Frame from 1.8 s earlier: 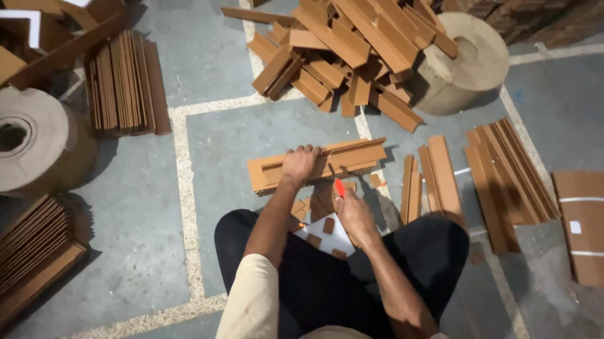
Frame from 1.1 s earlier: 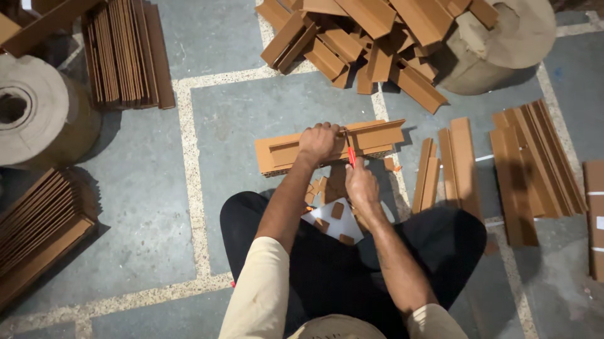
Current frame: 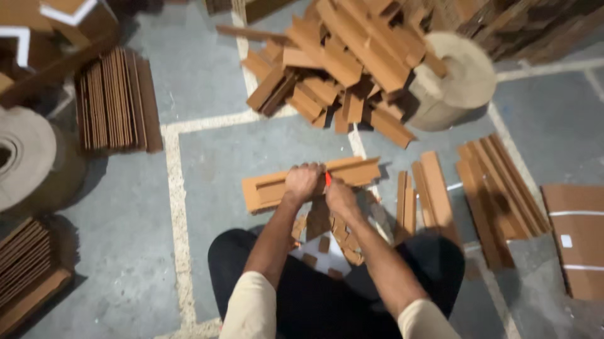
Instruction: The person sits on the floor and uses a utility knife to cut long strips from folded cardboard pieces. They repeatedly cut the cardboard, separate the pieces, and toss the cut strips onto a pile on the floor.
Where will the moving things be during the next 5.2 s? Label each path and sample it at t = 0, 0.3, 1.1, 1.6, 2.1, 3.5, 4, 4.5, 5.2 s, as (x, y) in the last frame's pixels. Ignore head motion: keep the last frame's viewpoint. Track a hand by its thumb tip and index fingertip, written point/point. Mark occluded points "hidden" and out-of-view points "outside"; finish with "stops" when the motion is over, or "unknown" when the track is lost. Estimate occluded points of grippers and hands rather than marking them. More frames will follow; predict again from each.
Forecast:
red utility knife: (328, 179) (344, 210) (360, 226) stops
notched cardboard template strip: (321, 178) (322, 183) (314, 189) stops
folded brown cardboard strip: (330, 168) (332, 172) (319, 178) (338, 158) (350, 203) (333, 201) (353, 143) (366, 68) (366, 68)
left hand: (317, 173)/(321, 165) (319, 176)/(323, 171) (301, 192)/(306, 181) (314, 196)/(311, 177) (331, 223)/(334, 219) (328, 218)/(330, 210) (319, 211)/(319, 196) (324, 207)/(322, 193) (327, 208)/(325, 199)
right hand: (330, 181)/(331, 176) (347, 220)/(352, 209) (323, 178)/(319, 176) (360, 166)/(359, 154) (348, 220)/(346, 216) (354, 247)/(355, 243) (369, 210)/(369, 205) (459, 151)/(462, 147) (420, 247)/(427, 244)

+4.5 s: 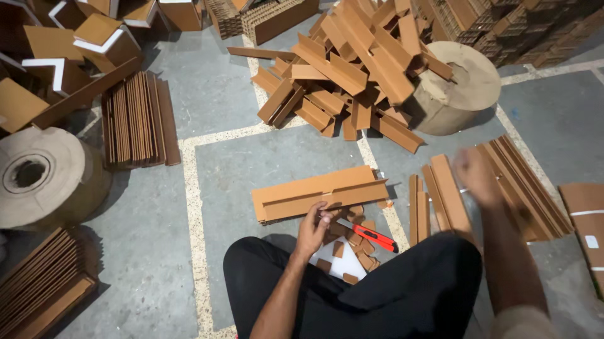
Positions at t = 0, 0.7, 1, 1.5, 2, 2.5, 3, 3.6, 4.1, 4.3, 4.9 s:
notched cardboard template strip: (326, 201) (326, 201) (322, 200) (330, 211) (323, 213) (313, 192) (312, 192) (309, 191) (310, 187) stops
folded brown cardboard strip: (435, 200) (435, 200) (434, 207) (395, 163) (312, 190) (310, 182) (309, 183) (307, 181) stops
left hand: (328, 217)/(326, 203) (331, 218)/(329, 209) (300, 201)/(296, 191) (285, 210)/(290, 202) (293, 207)/(293, 202) (264, 195)/(238, 183) (254, 196)/(242, 189) (248, 192)/(242, 190) (248, 191)/(243, 190) (248, 191)/(244, 190) (242, 200)/(232, 193)
right hand: (459, 157)/(462, 152) (428, 255)/(435, 252) (439, 258)/(447, 253) (425, 186)/(434, 174) (340, 183)/(337, 172) (356, 182)/(368, 164) (358, 179)/(360, 175) (358, 180)/(362, 177) (360, 177)/(364, 169) (360, 178)/(367, 169) (370, 196)/(369, 193)

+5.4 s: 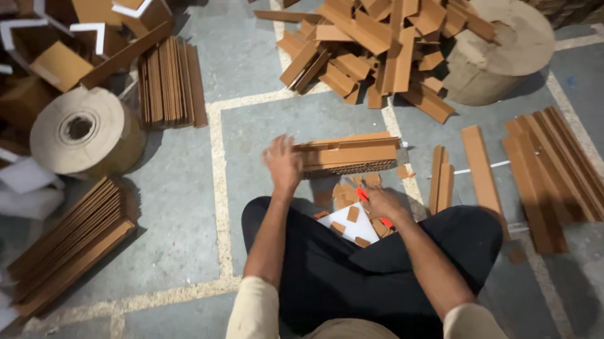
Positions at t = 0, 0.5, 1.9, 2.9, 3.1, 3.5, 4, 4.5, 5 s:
red utility knife: (365, 197) (349, 178) (341, 164) (351, 167) (350, 168) (347, 160) (360, 209) (380, 204) (380, 204)
folded brown cardboard strip: (336, 143) (338, 148) (343, 147) (345, 151) (346, 152) (346, 151) (341, 150) (342, 157) (357, 133)
left hand: (298, 156)/(291, 138) (321, 152)/(327, 148) (325, 153)/(326, 149) (331, 151)/(334, 148) (332, 154)/(336, 146) (331, 153)/(334, 147) (325, 159)/(329, 145) (321, 170)/(324, 155) (315, 175)/(323, 157)
right hand: (364, 202)/(364, 182) (349, 190)/(353, 177) (340, 173)/(347, 174) (346, 176)/(355, 175) (346, 176)/(354, 176) (342, 166)/(347, 166) (364, 218)/(362, 206) (338, 154)/(335, 149) (347, 127)/(345, 128)

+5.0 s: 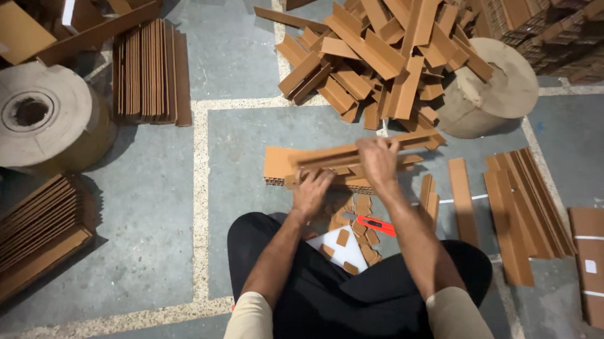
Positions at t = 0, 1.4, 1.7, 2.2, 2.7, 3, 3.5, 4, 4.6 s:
folded brown cardboard strip: (363, 150) (358, 200) (353, 197) (327, 174) (373, 150) (395, 79) (411, 82) (384, 71) (384, 71)
left hand: (321, 192)/(331, 175) (353, 217)/(357, 216) (357, 212)/(361, 211) (335, 203)/(333, 188) (329, 201)/(325, 181) (327, 197)/(322, 179) (329, 196)/(324, 180) (326, 202)/(322, 184) (333, 203)/(329, 187)
right hand: (363, 147)/(359, 147) (368, 210)/(367, 208) (366, 203)/(365, 208) (346, 244)/(350, 228) (383, 195)/(380, 185) (393, 115)/(392, 107) (405, 129)/(406, 117) (497, 155)/(498, 154) (457, 233)/(477, 230)

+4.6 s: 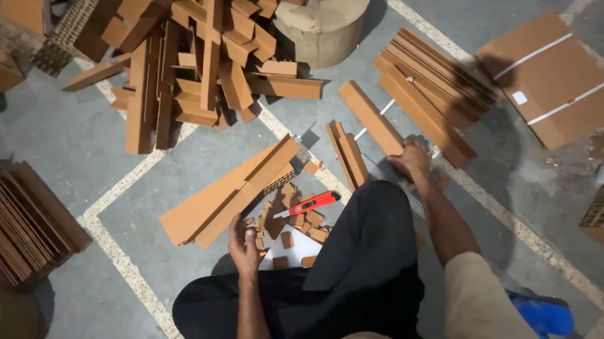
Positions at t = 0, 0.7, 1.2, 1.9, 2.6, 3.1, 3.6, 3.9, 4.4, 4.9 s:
red utility knife: (313, 202) (313, 202) (313, 202) (313, 202) (313, 202) (313, 202) (313, 202) (313, 202) (302, 203) (272, 213)
notched cardboard template strip: (247, 191) (264, 193) (255, 217) (234, 202) (243, 197) (242, 195) (244, 195) (243, 193) (237, 193) (249, 186)
folded brown cardboard strip: (379, 127) (349, 111) (219, 199) (217, 198) (230, 191) (229, 190) (230, 191) (231, 189) (225, 189) (239, 183)
left hand: (251, 227)/(239, 214) (223, 216)/(226, 206) (216, 240)/(221, 234) (196, 226)/(194, 224) (184, 226)/(162, 229) (177, 231)/(162, 235) (174, 232)/(170, 234) (174, 230)/(171, 233) (184, 220)/(160, 218) (230, 193)/(233, 185)
right hand: (391, 159)/(406, 143) (389, 143)/(376, 118) (243, 182)/(228, 169) (259, 173)/(255, 156) (281, 165)/(283, 152) (283, 162)/(287, 154) (285, 164)/(285, 156) (289, 159)/(293, 151) (312, 200)/(310, 196) (278, 221)/(278, 207)

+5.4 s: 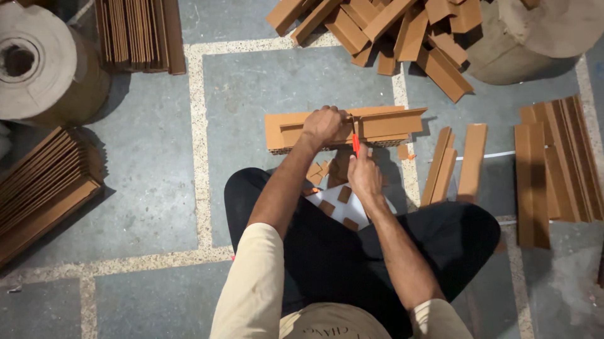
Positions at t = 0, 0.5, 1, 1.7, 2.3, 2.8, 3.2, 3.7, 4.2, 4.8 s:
red utility knife: (356, 142) (354, 141) (352, 132) (366, 139) (361, 127) (366, 156) (374, 167) (383, 181) (383, 181) hidden
notched cardboard template strip: (352, 125) (355, 126) (354, 126) (354, 125) (354, 124) (354, 126) (355, 124) (348, 134) (359, 138) (359, 138)
folded brown cardboard strip: (355, 116) (358, 117) (357, 115) (358, 114) (361, 113) (359, 116) (357, 115) (361, 84) (409, 152) (409, 174)
left hand: (345, 125)/(342, 118) (340, 125)/(344, 116) (340, 120)/(343, 115) (347, 124)/(354, 111) (347, 123)/(351, 115) (352, 138)/(350, 119) (331, 137)/(338, 114) (329, 133)/(337, 122) (373, 180)/(371, 158) (386, 190)/(387, 179)
right hand: (352, 155)/(361, 144) (350, 154)/(361, 151) (351, 145)/(360, 143) (360, 150)/(371, 149) (359, 141)/(370, 140) (368, 170)/(376, 158) (369, 149)/(370, 139) (375, 83)/(368, 81) (398, 157)/(394, 164) (400, 187)/(395, 184)

